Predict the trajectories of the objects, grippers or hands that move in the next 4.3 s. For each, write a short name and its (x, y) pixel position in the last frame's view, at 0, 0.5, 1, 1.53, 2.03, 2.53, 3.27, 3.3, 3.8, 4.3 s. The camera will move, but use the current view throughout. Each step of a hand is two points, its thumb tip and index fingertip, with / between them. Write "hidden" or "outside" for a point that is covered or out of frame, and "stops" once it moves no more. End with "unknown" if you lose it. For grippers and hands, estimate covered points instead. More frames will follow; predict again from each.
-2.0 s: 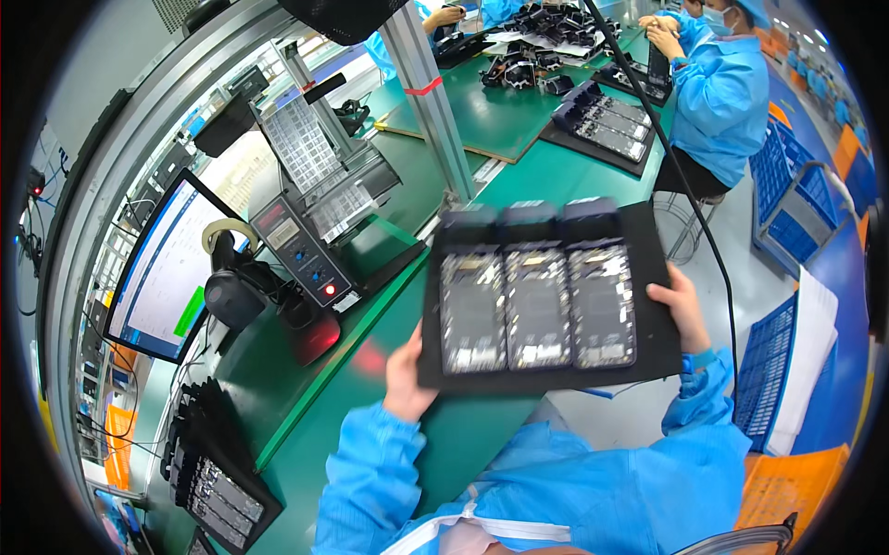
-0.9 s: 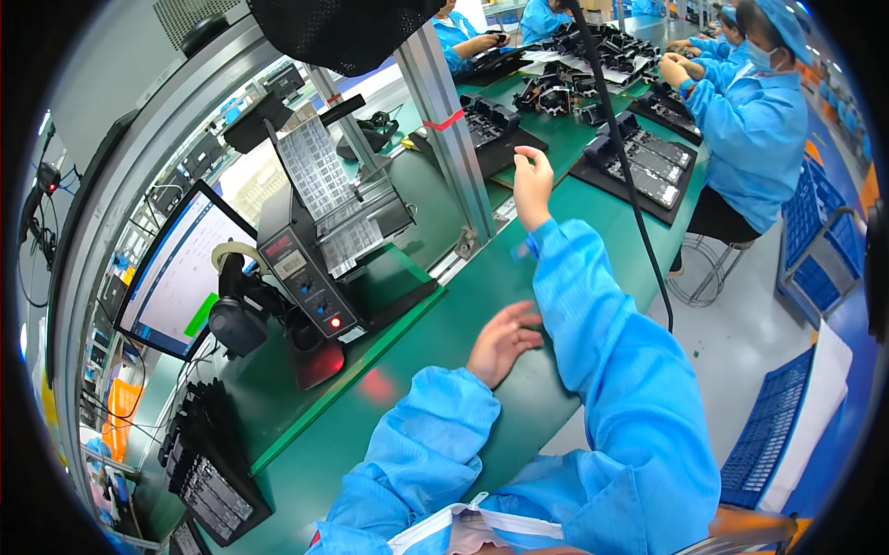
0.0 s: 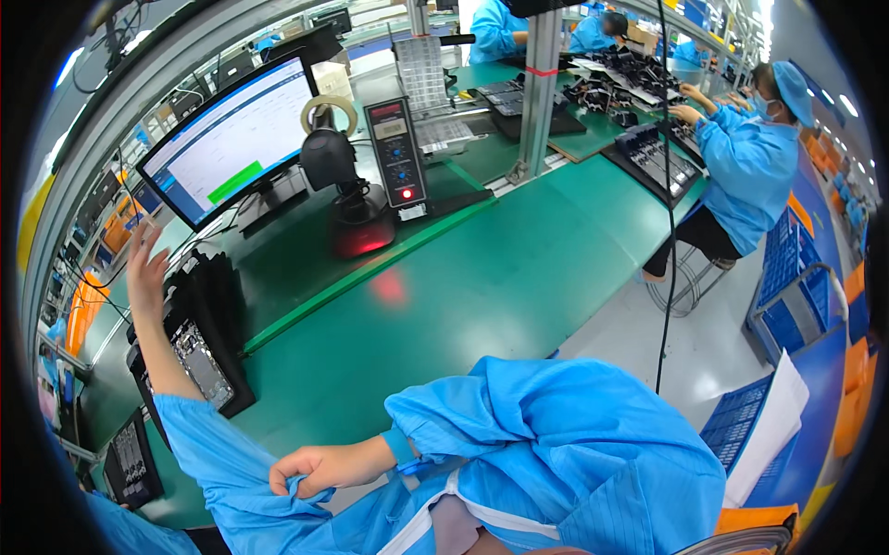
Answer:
black foam tray: (199, 364) (199, 364) (198, 385) (208, 394) (380, 381) (418, 324) stops
open purple terminal with circuit board: (173, 391) (169, 397) (167, 402) (184, 419) (346, 409) (405, 328) (379, 339) (379, 339) (337, 330) (322, 294)
open purple terminal with circuit board: (189, 374) (188, 378) (186, 382) (201, 393) (381, 367) (423, 313) stops
open purple terminal with circuit board: (199, 358) (199, 358) (211, 360) (224, 364) (433, 329) (500, 270) (481, 294) stops
left hand: (143, 245)/(144, 224) (169, 327)/(149, 323) (166, 429)/(162, 438) (192, 459)/(199, 472) (346, 480)/(324, 479) (370, 363)/(345, 340) (377, 349)/(376, 332) (378, 351)/(377, 333) (332, 338)/(353, 312) (337, 301)/(346, 282)
right hand: (307, 502)/(285, 498) (297, 460)/(281, 459) (279, 411)/(263, 386) (279, 389)/(280, 379) (519, 356)/(519, 339) (537, 295)/(534, 267) (536, 295)/(524, 291) (536, 293)/(523, 289) (462, 140)/(463, 151) (378, 193)/(375, 204)

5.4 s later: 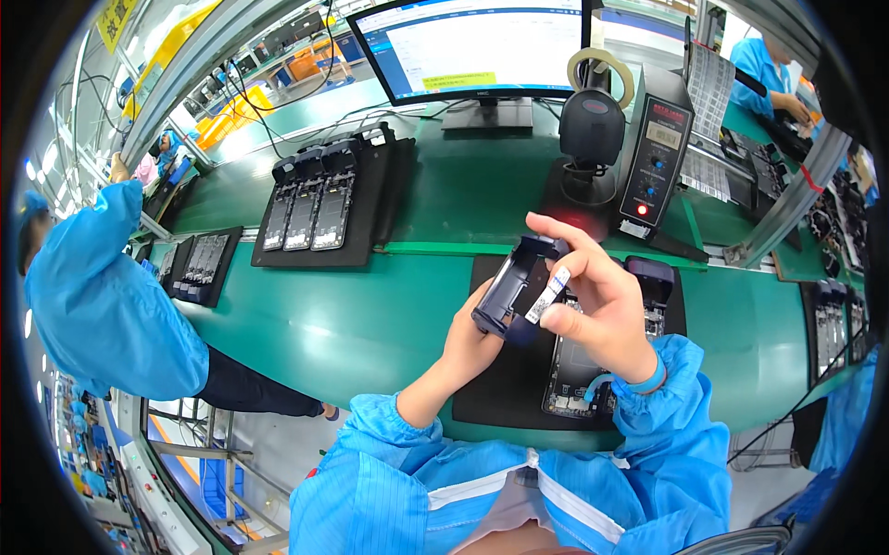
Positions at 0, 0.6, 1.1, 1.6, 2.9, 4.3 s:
open purple terminal with circuit board: (514, 289) (516, 283) (491, 309) (498, 329) stops
open purple terminal with circuit board: (572, 361) (572, 361) (572, 361) (572, 361) (515, 187) (600, 364)
white barcode label: (547, 296) (557, 282) (499, 214) (499, 248) stops
white barcode label: hidden hidden hidden (710, 181) (707, 179) (573, 260)
left hand: (511, 313)/(513, 275) (504, 316)/(508, 279) (489, 335)/(461, 279) (568, 375)/(557, 311) (517, 197)/(519, 188) (629, 364)/(621, 299)
right hand: (540, 323)/(553, 285) (537, 305)/(566, 275) (720, 203)/(715, 210) (717, 189)/(708, 198) (719, 182)/(714, 191) (701, 186)/(698, 195)

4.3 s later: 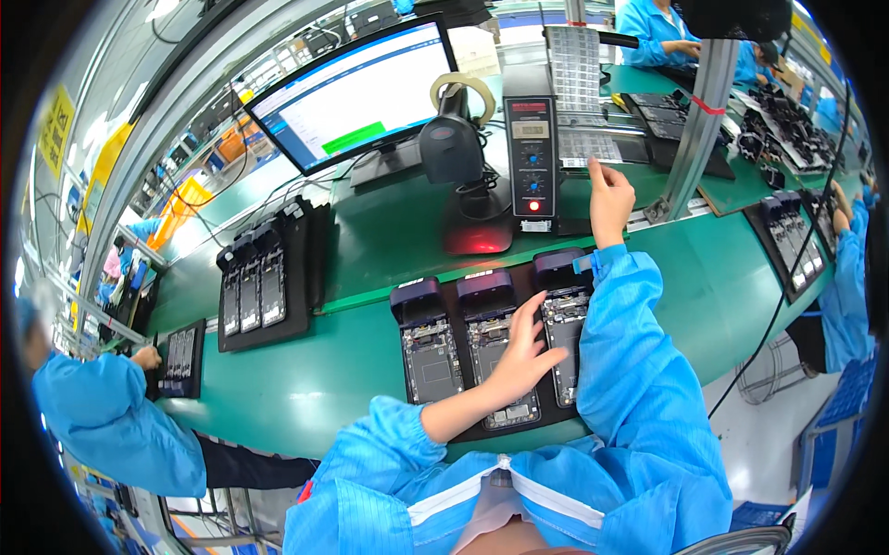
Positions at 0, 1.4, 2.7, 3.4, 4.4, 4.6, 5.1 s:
black foam tray: (497, 355) (497, 355) (497, 355) (497, 355) (497, 355) (497, 355) (532, 344)
open purple terminal with circuit board: (428, 350) (428, 350) (428, 350) (428, 350) (442, 353) (448, 354) (478, 328)
open purple terminal with circuit board: (497, 347) (497, 347) (497, 347) (497, 347) (497, 347) (497, 347) (470, 343)
open purple terminal with circuit board: (565, 330) (402, 225) (427, 323) (448, 350) (587, 329) (548, 320) (539, 343)
white barcode label: (410, 283) (410, 283) (410, 283) (410, 283) (425, 290) (438, 289) (484, 267)
white barcode label: (478, 273) (478, 273) (478, 273) (478, 273) (478, 273) (478, 273) (530, 266)
white barcode label: (593, 162) (593, 175) (471, 338) (463, 309) (593, 263) (548, 261) (577, 259)
left hand: (565, 352)/(540, 294) (414, 221)/(428, 213) (483, 336)/(462, 283) (488, 411)/(485, 354) (441, 404)/(418, 365) (440, 406)/(423, 362) (438, 360)/(459, 321)
right hand: (594, 161)/(596, 170) (599, 145)/(591, 165) (457, 366)/(472, 313) (514, 384)/(516, 330) (625, 345)/(636, 318) (581, 362)/(603, 312) (464, 401)/(472, 363)

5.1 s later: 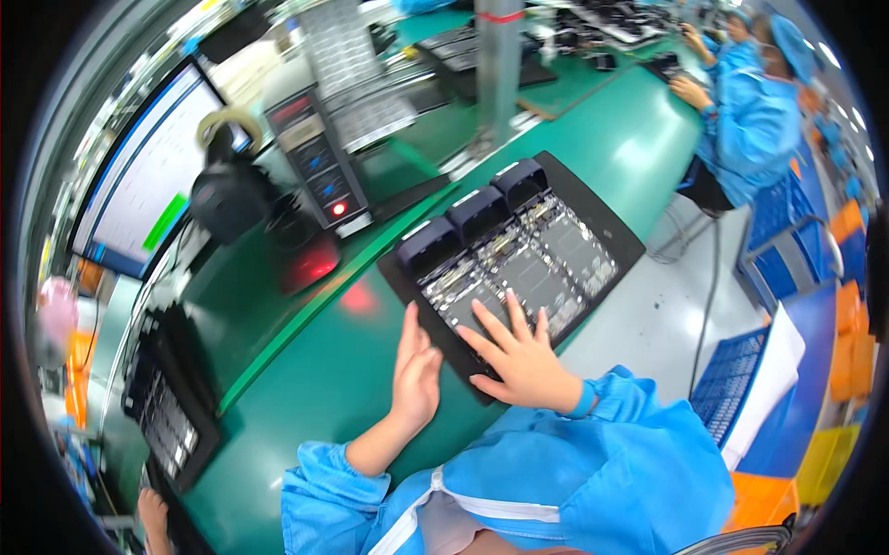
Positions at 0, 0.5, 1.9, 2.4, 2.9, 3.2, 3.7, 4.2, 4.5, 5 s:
black foam tray: (511, 271) (645, 150) (651, 110) stops
black foam tray: (172, 423) (172, 423) (292, 469) (425, 384) (493, 295) stops
open purple terminal with circuit board: (456, 284) (624, 154) hidden (651, 109) stops
open purple terminal with circuit board: (507, 259) (655, 141) hidden (657, 101) stops
open purple terminal with circuit board: (556, 229) (669, 135) hidden (663, 92) stops
open purple terminal with circuit board: hidden hidden (237, 492) (362, 432) (442, 325) (442, 325) (448, 320) (362, 242) (310, 208) (453, 227)
open purple terminal with circuit board: hidden hidden (265, 485) (421, 385) (523, 247) stops
open purple terminal with circuit board: hidden hidden (301, 457) (457, 324) (540, 230) stops
white barcode label: hidden hidden hidden hidden hidden hidden (388, 195) (467, 143) (532, 106) (448, 258)
left hand: (431, 351)/(417, 303) (476, 333)/(474, 292) (347, 523)/(322, 518) (505, 456)/(501, 439) (459, 376)/(418, 347) (453, 360)/(405, 327) (452, 333)/(428, 312) (367, 261)/(361, 231) (327, 225)/(324, 209) (453, 277)/(403, 242)
right hand: (482, 377)/(465, 331) (638, 211)/(630, 186) (553, 325)/(529, 324) (513, 287)/(488, 279) (574, 187)/(564, 178) (498, 88)/(493, 100) (406, 156)/(411, 176) (481, 69)/(496, 97) (545, 48)/(536, 75) (514, 219)/(493, 185)

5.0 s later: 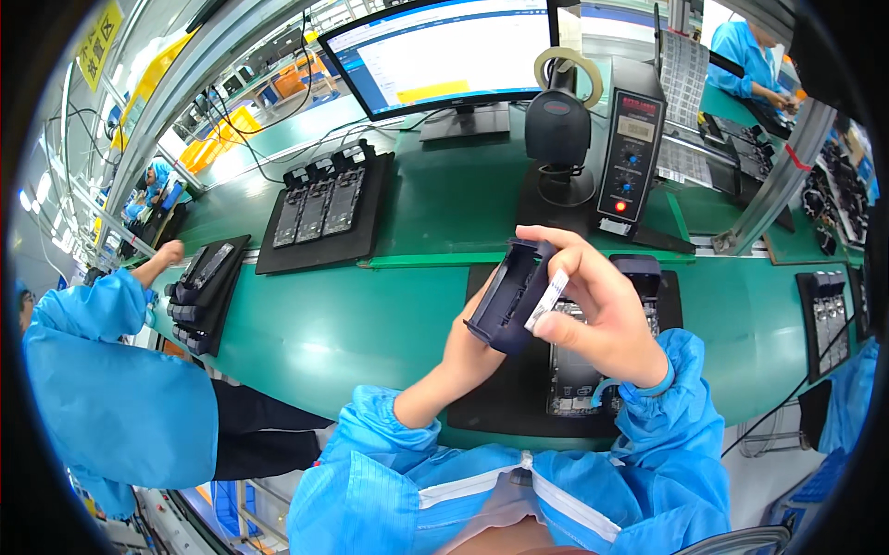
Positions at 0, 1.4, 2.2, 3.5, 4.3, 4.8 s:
open purple terminal with circuit board: (511, 296) (494, 346) stops
open purple terminal with circuit board: (574, 361) (580, 339) (509, 236) (553, 244) (571, 323) (596, 343)
white barcode label: (547, 300) (495, 263) stops
white barcode label: hidden (668, 174) (639, 201) (598, 268) (593, 272) (655, 313)
left hand: (528, 316)/(518, 265) (570, 364)/(545, 306) (515, 253)/(528, 236) (564, 281)/(566, 262) (572, 349)/(583, 322) (527, 319)/(534, 309)
right hand: (535, 328)/(560, 292) (683, 177)/(677, 182) (642, 170)/(642, 198) (591, 293)/(605, 245) (574, 303)/(581, 256) (607, 337)/(636, 302)

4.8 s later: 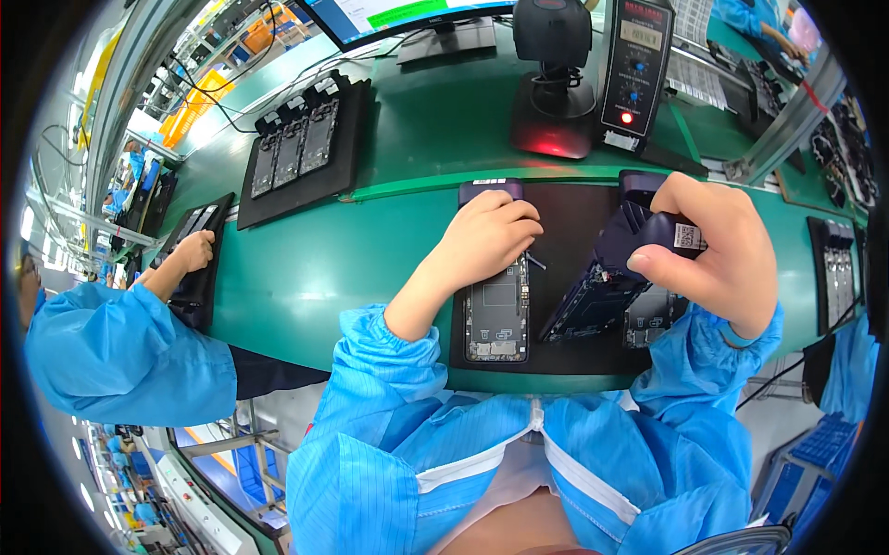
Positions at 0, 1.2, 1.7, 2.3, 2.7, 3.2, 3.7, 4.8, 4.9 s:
open purple terminal with circuit board: (618, 271) (613, 255) (613, 255) (610, 253) (609, 251) (612, 250) (578, 253) (577, 270) (577, 270)
white barcode label: (688, 236) (674, 216) (672, 215) (670, 214) (670, 210) (671, 209) hidden (584, 171) (584, 171)
left hand: (529, 243)/(537, 230) (521, 273)/(533, 268) (512, 272)/(528, 272) (506, 281)/(529, 269) (503, 290)/(532, 268) (503, 297)/(534, 270) (508, 305)/(532, 266) (521, 322)/(527, 270) (520, 322)/(527, 270)
right hand: (631, 262)/(664, 221) (615, 248)/(657, 202) (612, 248)/(655, 202) (611, 247)/(653, 199) (612, 241)/(650, 194) (615, 234)/(652, 192) (545, 154)/(565, 158) (533, 250)/(538, 249) (537, 248)/(538, 242)

